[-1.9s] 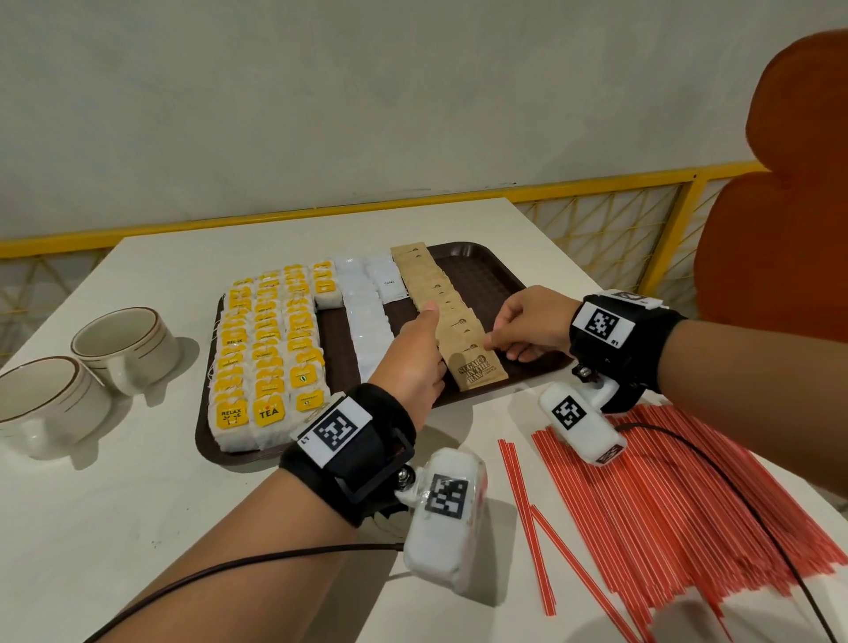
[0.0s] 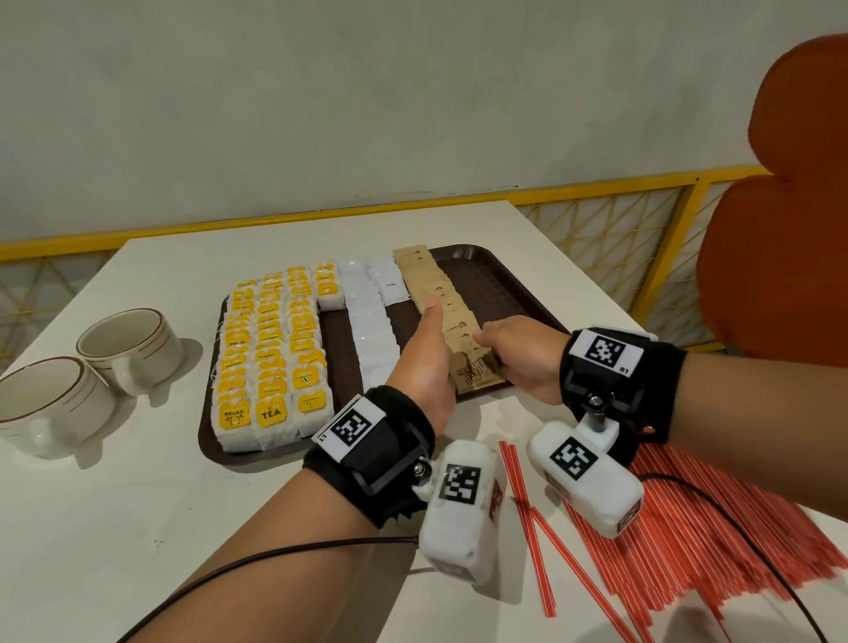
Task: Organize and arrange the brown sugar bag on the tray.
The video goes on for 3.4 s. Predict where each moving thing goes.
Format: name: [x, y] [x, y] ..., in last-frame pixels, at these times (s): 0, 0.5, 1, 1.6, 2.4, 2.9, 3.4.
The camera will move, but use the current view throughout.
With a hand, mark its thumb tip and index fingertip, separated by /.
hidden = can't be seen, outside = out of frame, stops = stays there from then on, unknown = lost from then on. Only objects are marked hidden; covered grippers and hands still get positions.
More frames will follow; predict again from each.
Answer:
right hand: [467, 339]/[466, 347] [476, 325]/[472, 335] [470, 325]/[470, 337] [469, 301]/[469, 313] [466, 322]/[462, 344] [465, 317]/[463, 336] [446, 277]/[450, 298]

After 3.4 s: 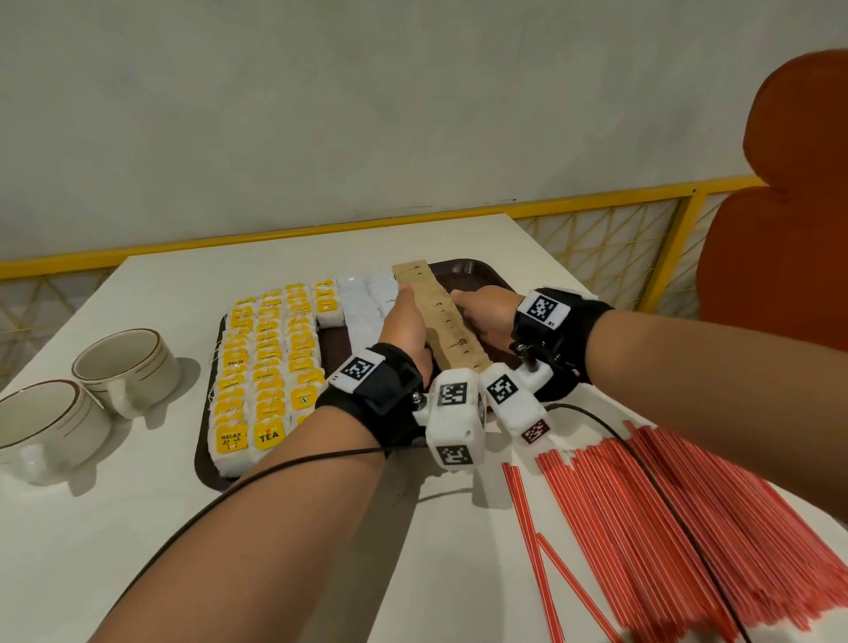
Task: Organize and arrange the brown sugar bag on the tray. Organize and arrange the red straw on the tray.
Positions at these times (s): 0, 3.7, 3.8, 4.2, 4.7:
row of brown sugar packets: [441, 320] [391, 425] stops
bundle of red straws: [652, 533] [284, 584] [303, 543] [298, 561] [325, 555]
left hand: [408, 280]/[449, 299] [407, 512]/[379, 420] [396, 508]/[373, 434] [375, 515]/[354, 466] [396, 507]/[358, 419]

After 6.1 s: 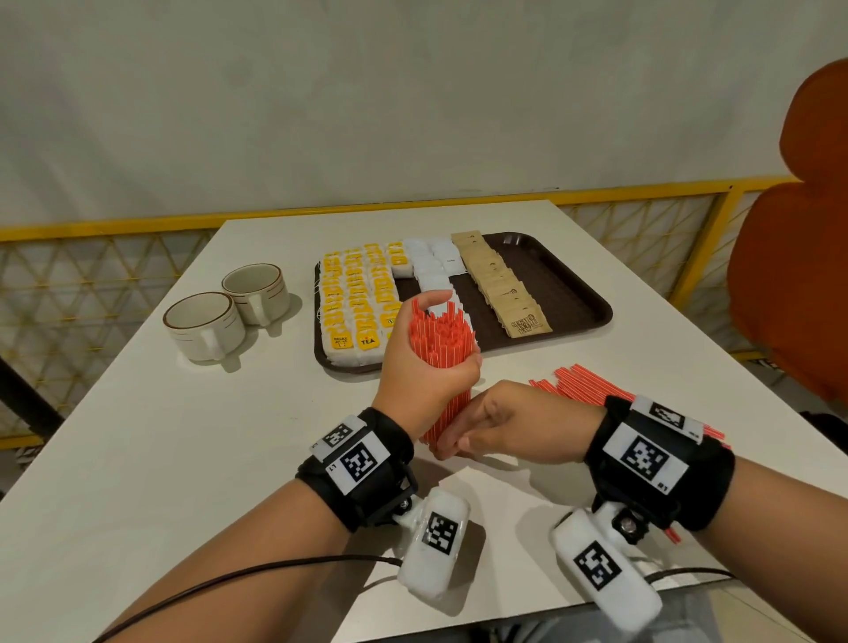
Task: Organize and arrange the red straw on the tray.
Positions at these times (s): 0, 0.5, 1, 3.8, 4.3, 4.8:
bundle of red straws: [444, 369] [452, 377] [444, 429] [435, 430] [436, 402] [428, 395]
left hand: [478, 359]/[454, 297] [498, 372]/[482, 341] [418, 307]/[429, 296] [440, 296]/[419, 292] [478, 388]/[441, 351] [473, 383]/[457, 356]
right hand: [460, 438]/[436, 446] [477, 271]/[447, 265] [407, 380]/[405, 317] [352, 338]/[357, 282] [334, 321]/[351, 281] [409, 268]/[404, 243]

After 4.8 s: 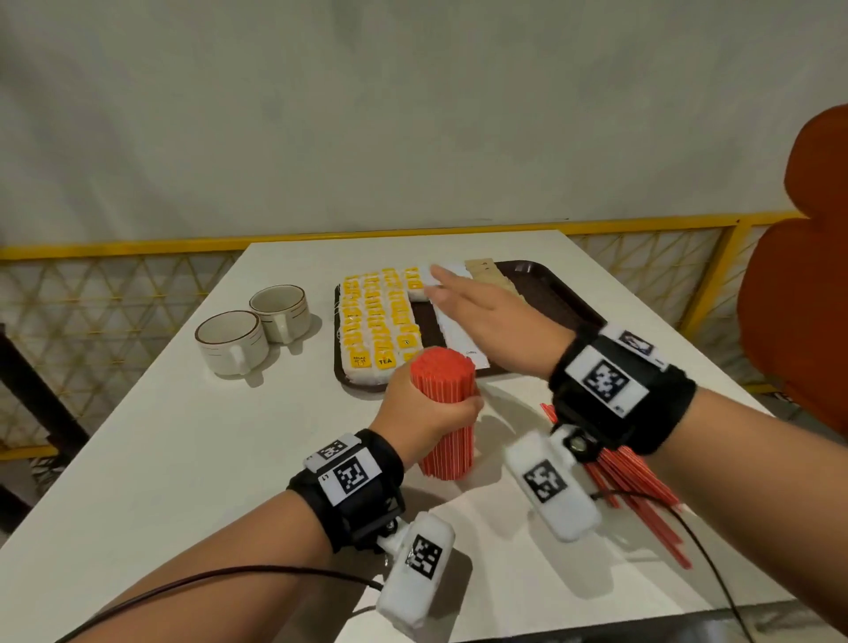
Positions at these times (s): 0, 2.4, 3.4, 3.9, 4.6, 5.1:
bundle of red straws: [445, 412] [554, 290] [555, 288] [552, 287] [538, 281] [538, 284]
left hand: [488, 402]/[473, 376] [541, 266]/[538, 275] [552, 267]/[548, 278] [555, 263]/[553, 272] [523, 244]/[523, 252] [524, 255]/[525, 266]
right hand: [430, 293]/[426, 269] [548, 275]/[550, 283] [562, 282]/[547, 279] [565, 288]/[550, 277] [571, 297]/[572, 282] [562, 294]/[558, 278]

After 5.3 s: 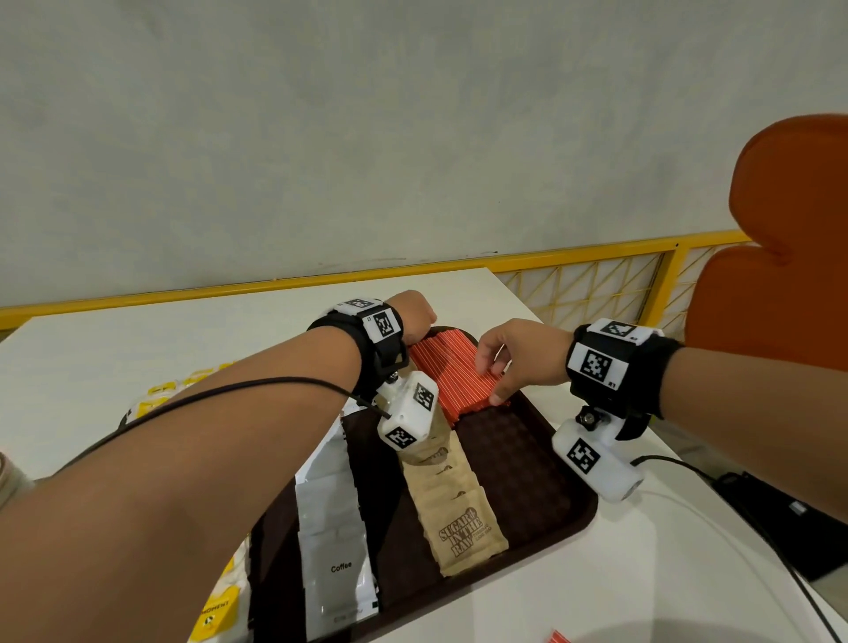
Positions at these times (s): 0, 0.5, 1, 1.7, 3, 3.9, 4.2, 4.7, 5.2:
bundle of red straws: [454, 371] [447, 370] [445, 363] [442, 359] [449, 361] [450, 365] [450, 364] [449, 363] [455, 367]
left hand: [426, 320]/[429, 325] [428, 320]/[430, 328] [448, 278]/[443, 330] [438, 273]/[435, 321] [454, 284]/[446, 332] [445, 286]/[440, 330] [444, 286]/[438, 327] [429, 276]/[428, 319] [380, 293]/[373, 309]
right hand: [486, 403]/[479, 375] [473, 401]/[469, 400] [473, 412]/[450, 410] [471, 409]/[445, 405] [483, 407]/[455, 403] [477, 421]/[446, 421] [479, 418]/[443, 413] [477, 420]/[441, 412] [513, 400]/[494, 409]

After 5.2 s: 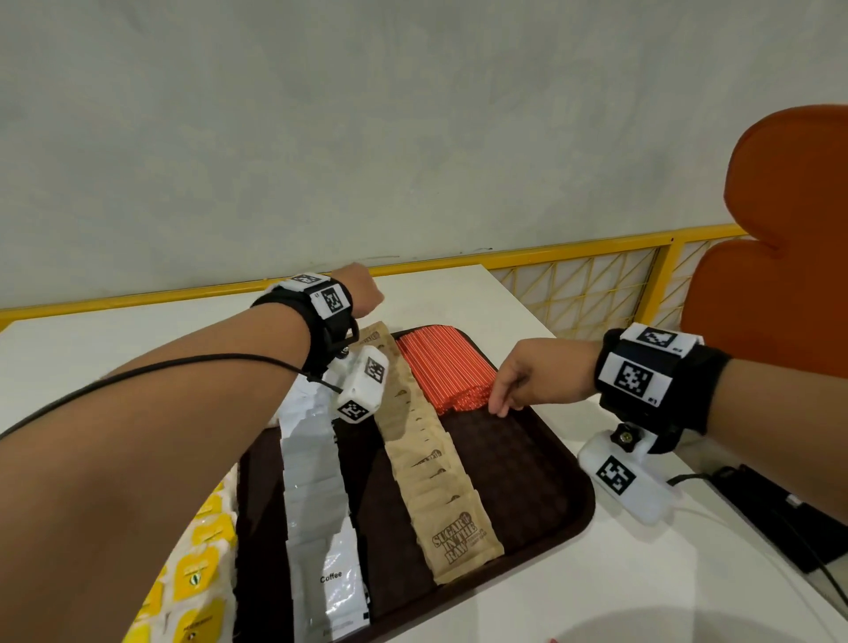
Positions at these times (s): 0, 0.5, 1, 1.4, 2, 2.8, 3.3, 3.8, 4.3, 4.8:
left hand: [371, 292]/[364, 309] [371, 320]/[367, 326] [418, 306]/[403, 323] [446, 290]/[431, 327] [443, 293]/[429, 330] [440, 294]/[426, 329] [440, 293]/[428, 332] [436, 293]/[430, 329] [446, 296]/[430, 336] [444, 296]/[431, 333]
right hand: [507, 400]/[489, 409] [501, 395]/[483, 404] [505, 393]/[487, 406] [487, 402]/[464, 409] [506, 380]/[484, 397] [498, 385]/[484, 405] [476, 397]/[451, 405] [510, 336]/[488, 351] [477, 361]/[458, 366] [473, 363]/[462, 372]

